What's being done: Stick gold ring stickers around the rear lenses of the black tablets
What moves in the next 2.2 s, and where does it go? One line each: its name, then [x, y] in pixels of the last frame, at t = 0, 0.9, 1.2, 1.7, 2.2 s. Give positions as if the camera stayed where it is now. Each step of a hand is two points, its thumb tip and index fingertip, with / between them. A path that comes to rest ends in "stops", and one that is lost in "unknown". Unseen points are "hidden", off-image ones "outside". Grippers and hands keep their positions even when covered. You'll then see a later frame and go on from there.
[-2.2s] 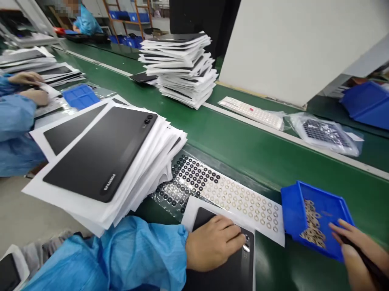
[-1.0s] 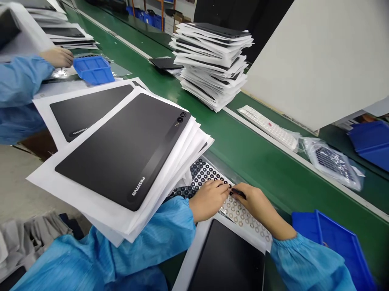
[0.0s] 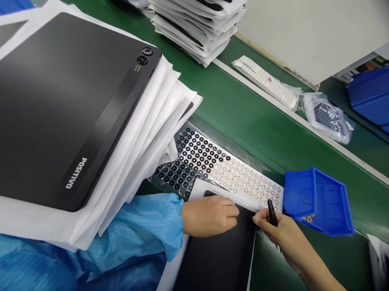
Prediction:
black tweezers: [273, 218] [271, 235] [257, 258] [265, 266] [268, 267]
left hand: [229, 221]/[225, 224] [234, 223]/[246, 220] [251, 221]/[251, 222] [257, 219]/[254, 223] [257, 219]/[254, 224]
right hand: [250, 215]/[256, 223] [264, 232]/[253, 218] [267, 255]/[259, 232] [276, 258]/[263, 233] [283, 262]/[265, 234]

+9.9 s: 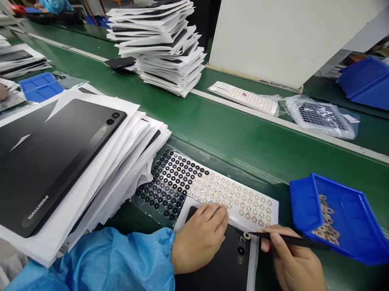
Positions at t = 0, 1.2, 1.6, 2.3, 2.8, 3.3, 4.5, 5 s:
black tweezers: [287, 239] [283, 244] [284, 244] [284, 246] [288, 250] [298, 266] [261, 252] hidden
gold ring sticker: [247, 235] [243, 241] [244, 241] [244, 242] [249, 244] hidden hidden hidden
left hand: [227, 235]/[232, 218] [235, 251]/[236, 246] [236, 251]/[237, 245] [234, 253]/[242, 246] [230, 253]/[245, 244] [225, 249]/[250, 246] [224, 251]/[236, 251] [228, 258]/[232, 252]
right hand: [269, 229]/[264, 230] [262, 235]/[258, 240] [262, 235]/[257, 238] [263, 235]/[257, 240] [269, 238]/[261, 245] [278, 252]/[266, 247] [253, 246]/[250, 243] unknown

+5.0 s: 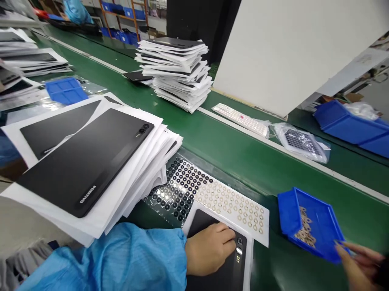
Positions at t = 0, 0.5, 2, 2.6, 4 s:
black tweezers: hidden hidden [254, 234] [249, 230] outside
left hand: [229, 253]/[232, 249] [204, 184]/[206, 184] [222, 241]/[219, 241] [221, 240]/[219, 240] [242, 240]/[242, 245]

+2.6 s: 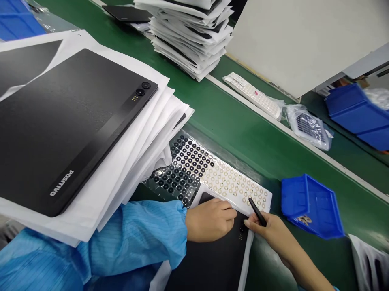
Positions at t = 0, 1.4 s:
black tweezers: [258, 214] [258, 268]
left hand: [230, 224]/[226, 223] [249, 223]/[248, 227]
right hand: [244, 219]/[252, 227] [273, 259]/[255, 236]

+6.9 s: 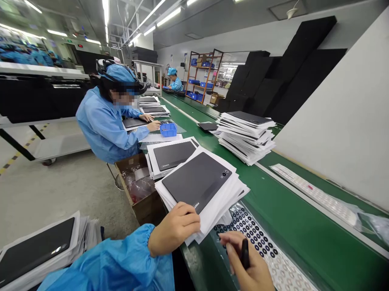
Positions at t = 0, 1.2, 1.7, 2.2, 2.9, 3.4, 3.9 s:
black tweezers: [245, 254] hidden hidden outside outside outside outside
black tablet with white sheet: [197, 181] [197, 170] outside outside outside stops
left hand: [202, 225]/[203, 228] [187, 224]/[196, 214] outside outside outside outside outside
right hand: [226, 241]/[219, 239] [223, 184]/[218, 184] unknown

